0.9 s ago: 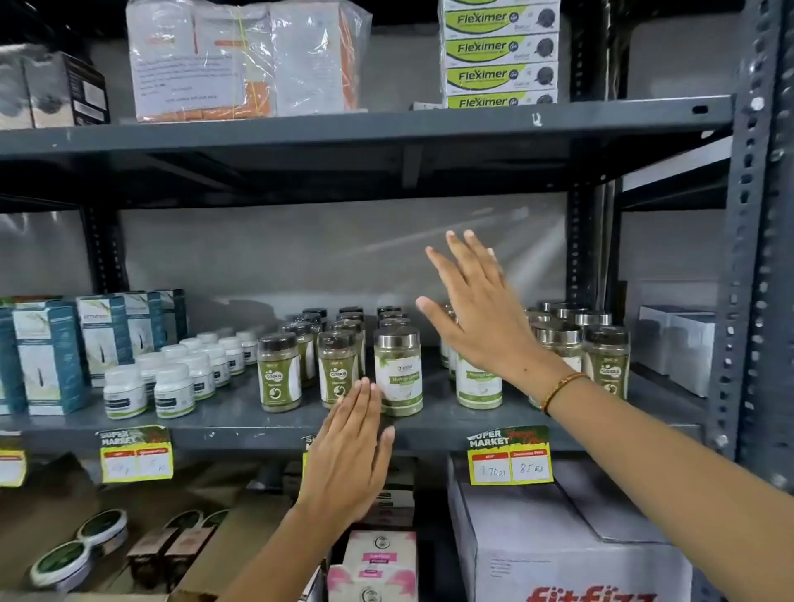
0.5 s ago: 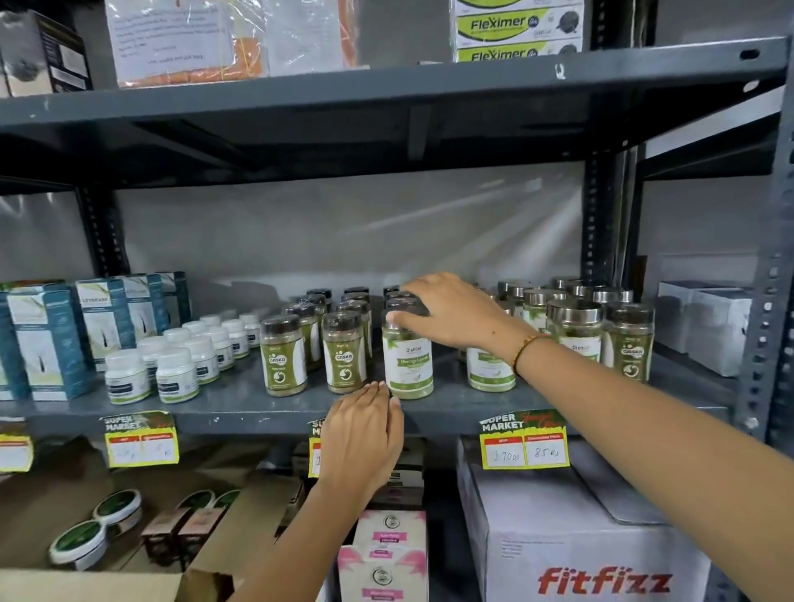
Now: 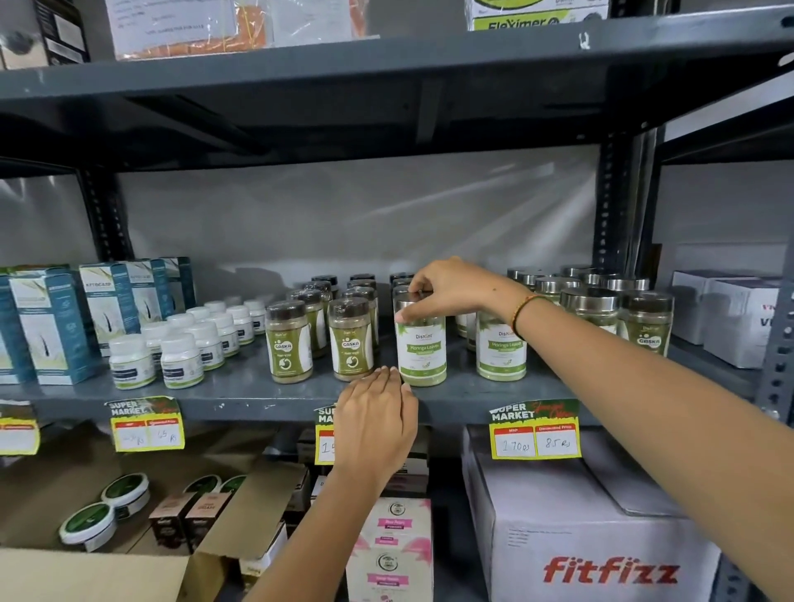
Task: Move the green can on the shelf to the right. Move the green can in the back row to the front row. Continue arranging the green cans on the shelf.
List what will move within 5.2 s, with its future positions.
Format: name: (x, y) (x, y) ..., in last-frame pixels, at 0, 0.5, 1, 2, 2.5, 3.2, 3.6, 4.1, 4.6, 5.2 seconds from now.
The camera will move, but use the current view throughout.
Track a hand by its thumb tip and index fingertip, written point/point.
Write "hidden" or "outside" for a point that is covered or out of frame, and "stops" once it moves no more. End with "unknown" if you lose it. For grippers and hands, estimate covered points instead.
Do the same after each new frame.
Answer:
silver-lidded jar with white and green label: (421, 343) (452, 325) (671, 330) (717, 346) stops
dark-lidded jar with olive green label: (645, 328) (645, 328) (645, 328) (645, 328) (649, 341) (632, 257) (504, 218) (418, 327) (417, 337) (417, 335)
right hand: (394, 315)/(414, 308) (424, 289)/(444, 272) (626, 281)/(648, 278) (683, 317)/(705, 288) (627, 317)/(629, 281) (611, 258)/(612, 214) (496, 218)/(497, 176) (404, 314)/(408, 286) (396, 321)/(405, 295) (455, 238)/(465, 222)

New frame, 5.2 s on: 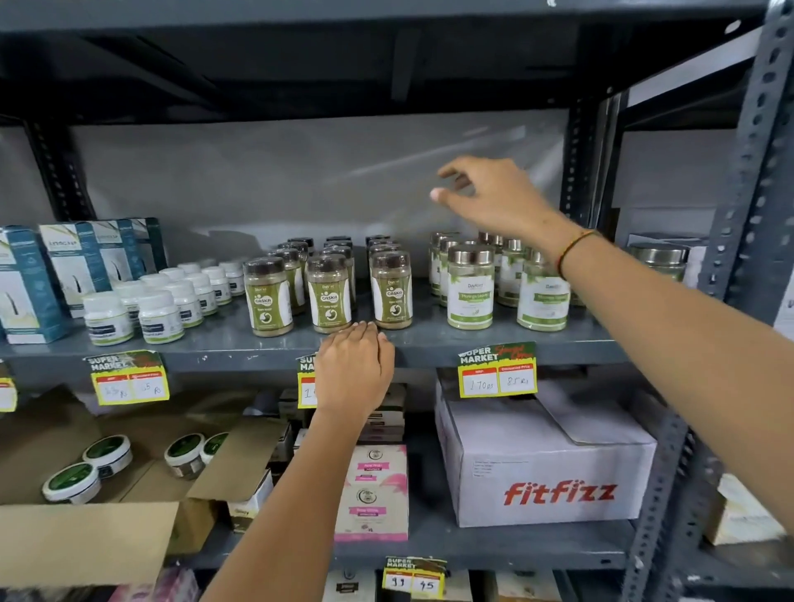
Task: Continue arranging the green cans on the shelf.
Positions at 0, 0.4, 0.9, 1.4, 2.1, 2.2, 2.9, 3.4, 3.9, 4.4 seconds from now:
silver-lidded jar with white and green label: (658, 267) (658, 267) (651, 290) (631, 285) stops
right hand: (427, 192)/(437, 178) (590, 223)/(603, 218) (618, 249)/(649, 234) (598, 256)/(618, 249) (530, 252)/(539, 225) (529, 265)/(532, 237) (480, 224)/(486, 193) (377, 262)/(381, 246) (377, 265)/(382, 250) (389, 247)/(394, 227)

